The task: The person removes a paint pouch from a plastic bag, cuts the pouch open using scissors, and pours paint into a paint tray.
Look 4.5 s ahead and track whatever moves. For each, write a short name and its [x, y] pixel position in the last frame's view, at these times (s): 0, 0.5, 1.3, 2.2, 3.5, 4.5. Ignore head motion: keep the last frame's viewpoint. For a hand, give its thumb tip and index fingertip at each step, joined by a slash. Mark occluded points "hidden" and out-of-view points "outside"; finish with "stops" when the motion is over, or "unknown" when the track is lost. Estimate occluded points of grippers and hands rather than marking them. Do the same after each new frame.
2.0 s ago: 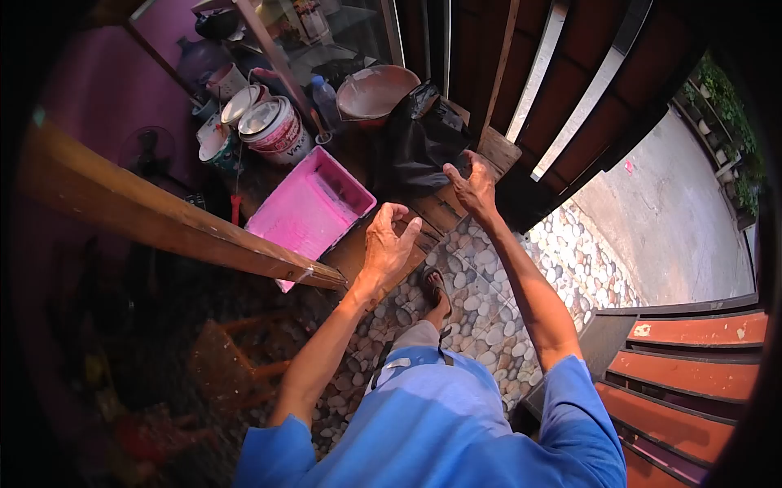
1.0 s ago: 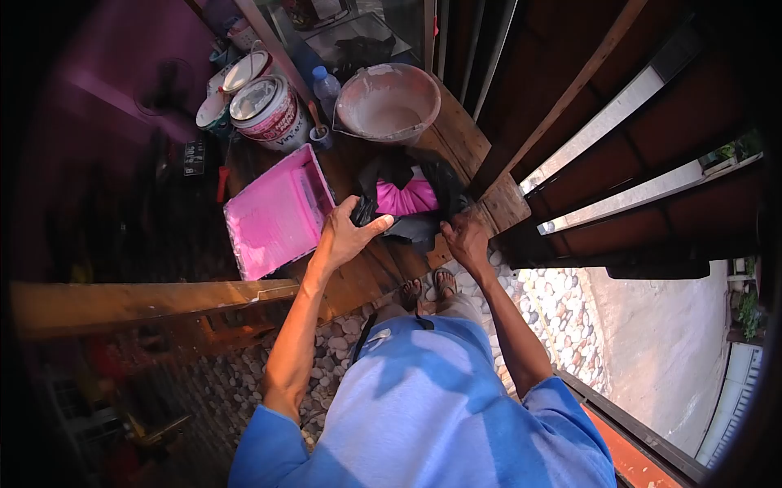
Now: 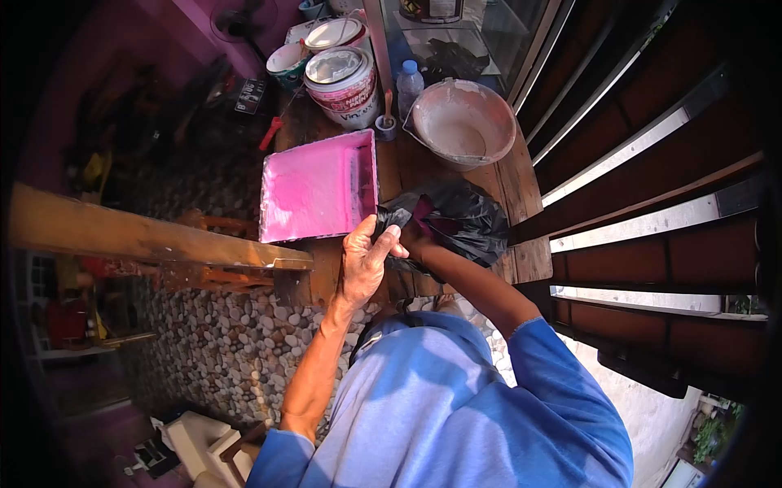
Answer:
black plastic bag: [450, 222] [442, 219] [446, 218] [455, 234] [432, 224] [448, 230]
pink paint pouch: [430, 217] [427, 222] [446, 218] [486, 259] [425, 270] [442, 259]
left hand: [396, 229]/[400, 229] [401, 254]/[407, 246] [386, 242]/[392, 230] [456, 217]/[458, 203] [387, 241]/[386, 238] [421, 184]/[421, 183]
right hand: [383, 236]/[383, 230] [379, 235]/[379, 230] [380, 232]/[380, 230] [467, 216]/[460, 213] [398, 287]/[392, 265] [465, 253]/[480, 252]

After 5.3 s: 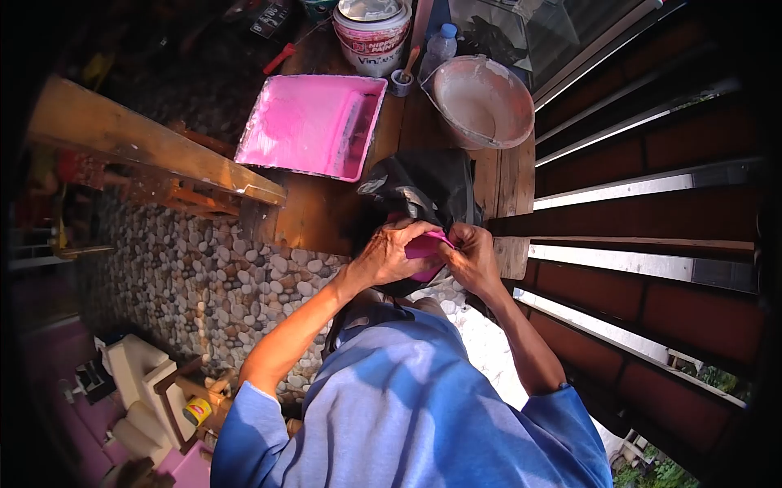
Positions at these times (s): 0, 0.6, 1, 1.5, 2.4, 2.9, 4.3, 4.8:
black plastic bag: [422, 195] [422, 195] [423, 210] [426, 219] [474, 334] [453, 377] [436, 379] [394, 413]
pink paint pouch: [425, 253] [406, 241] [385, 224] [405, 252] [398, 278] [437, 215] [408, 189] [408, 189]
left hand: [434, 264]/[437, 229] [423, 254]/[427, 239] [400, 214]/[404, 221] [428, 240]/[424, 260] [406, 245]/[410, 263] [450, 165]/[432, 186] [440, 347]/[432, 310] [372, 390]/[366, 388]
right hand: [442, 244]/[454, 252] [432, 248]/[440, 256] [478, 241]/[483, 236] [478, 264]/[479, 269] [467, 387]/[468, 390] [459, 415]/[459, 406] [406, 443]/[412, 438] [425, 459]/[428, 456]

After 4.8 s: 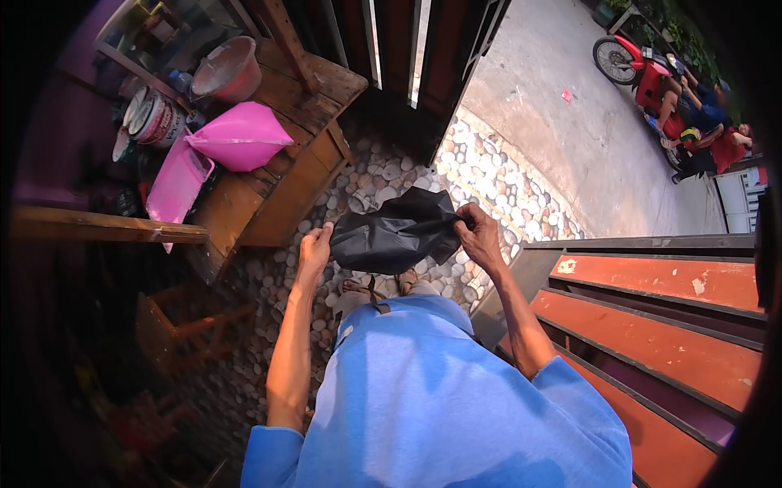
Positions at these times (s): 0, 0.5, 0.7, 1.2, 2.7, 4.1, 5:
black plastic bag: [393, 232] [377, 262] [360, 270] [365, 258] [225, 351] [150, 443] [147, 449]
left hand: [332, 226]/[334, 234] [318, 259]/[315, 263] [292, 270]/[289, 273] [298, 248]/[298, 236] [191, 366]/[190, 354] [167, 469]/[168, 462] [150, 451]/[149, 437]
right hand: [462, 222]/[461, 218] [424, 242]/[428, 245] [421, 248]/[423, 253] [436, 210]/[436, 219] [260, 303]/[266, 292] [132, 418]/[129, 414] [134, 456]/[134, 454]

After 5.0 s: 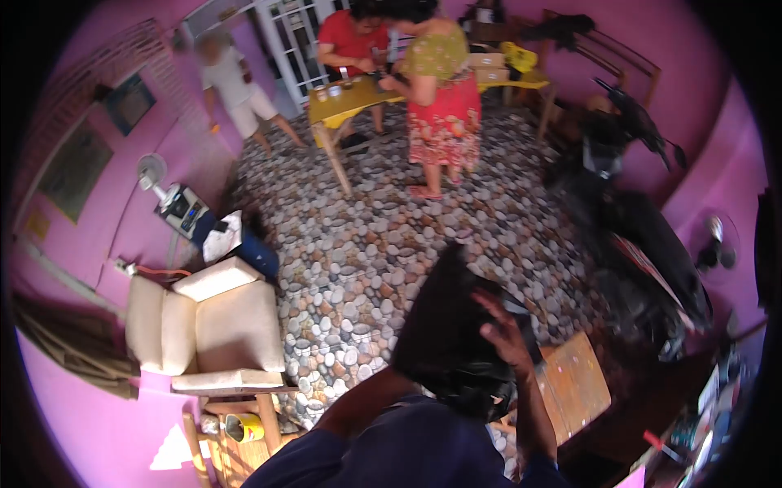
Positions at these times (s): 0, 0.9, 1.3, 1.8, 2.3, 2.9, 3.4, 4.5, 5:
black plastic bag: [462, 335] [538, 197] [586, 168] [597, 152] [597, 143] [614, 140] [613, 151] [604, 135] hidden
left hand: [448, 289]/[470, 298] [543, 187]/[535, 173] [587, 146]/[585, 146] [605, 139]/[604, 148] [594, 131]/[588, 129] [614, 138]/[618, 141] [612, 148]/[609, 156] [599, 140]/[597, 141] [598, 142]/[590, 139]
right hand: [480, 332]/[477, 296] [587, 192]/[567, 182] [607, 173]/[617, 175] [600, 148]/[621, 142] [606, 153]/[607, 163] [618, 141]/[618, 143] [615, 153]/[618, 149] [606, 134]/[611, 137] [673, 238]/[678, 244]

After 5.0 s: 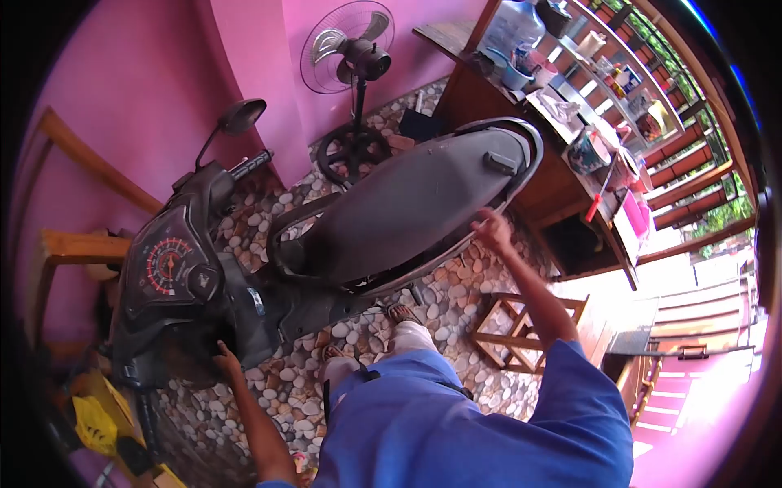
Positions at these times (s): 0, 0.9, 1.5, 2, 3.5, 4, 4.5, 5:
small black handheld device: [500, 161] [469, 180] [319, 445] outside outside outside outside outside
left hand: [221, 340]/[215, 351] [428, 444]/[426, 451] [421, 466]/[418, 469] [402, 479]/[408, 477] [241, 487]/[244, 484] outside outside outside
right hand: [471, 224]/[478, 210] [470, 194]/[473, 188] [334, 453]/[328, 442] outside outside unknown

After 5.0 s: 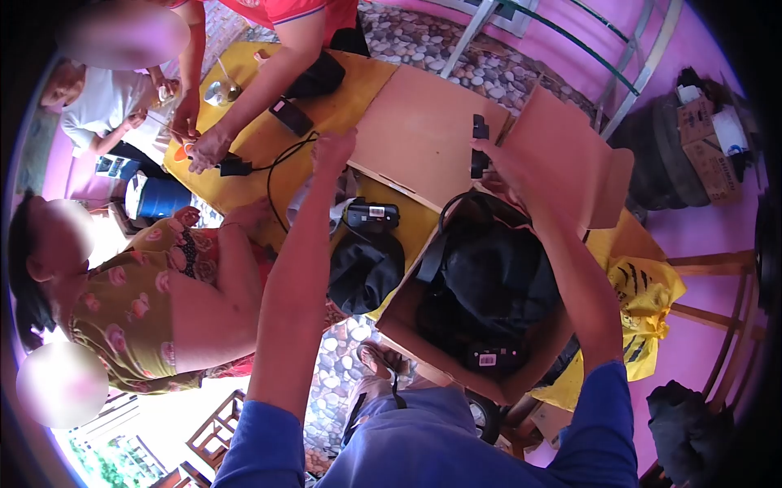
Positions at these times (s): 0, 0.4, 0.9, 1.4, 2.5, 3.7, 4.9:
small black handheld device: [479, 146] [528, 131] [628, 219] [639, 213] [603, 260] [567, 357] [439, 422]
cardboard box with black gear inside: [486, 293] [486, 293] [495, 291] [493, 295] [490, 289] [461, 301] [474, 316]
left hand: [354, 128]/[332, 142] [372, 132]/[358, 139] [503, 168]/[486, 157] [513, 134]/[493, 131] [426, 184]/[432, 173] [384, 355]/[366, 338] [433, 404]/[435, 400]
right hand: [471, 142]/[472, 164] [531, 129]/[516, 140] [622, 222]/[618, 221] [644, 218]/[632, 209] [604, 259]/[592, 258] [572, 365]/[559, 353] [429, 437]/[448, 419]

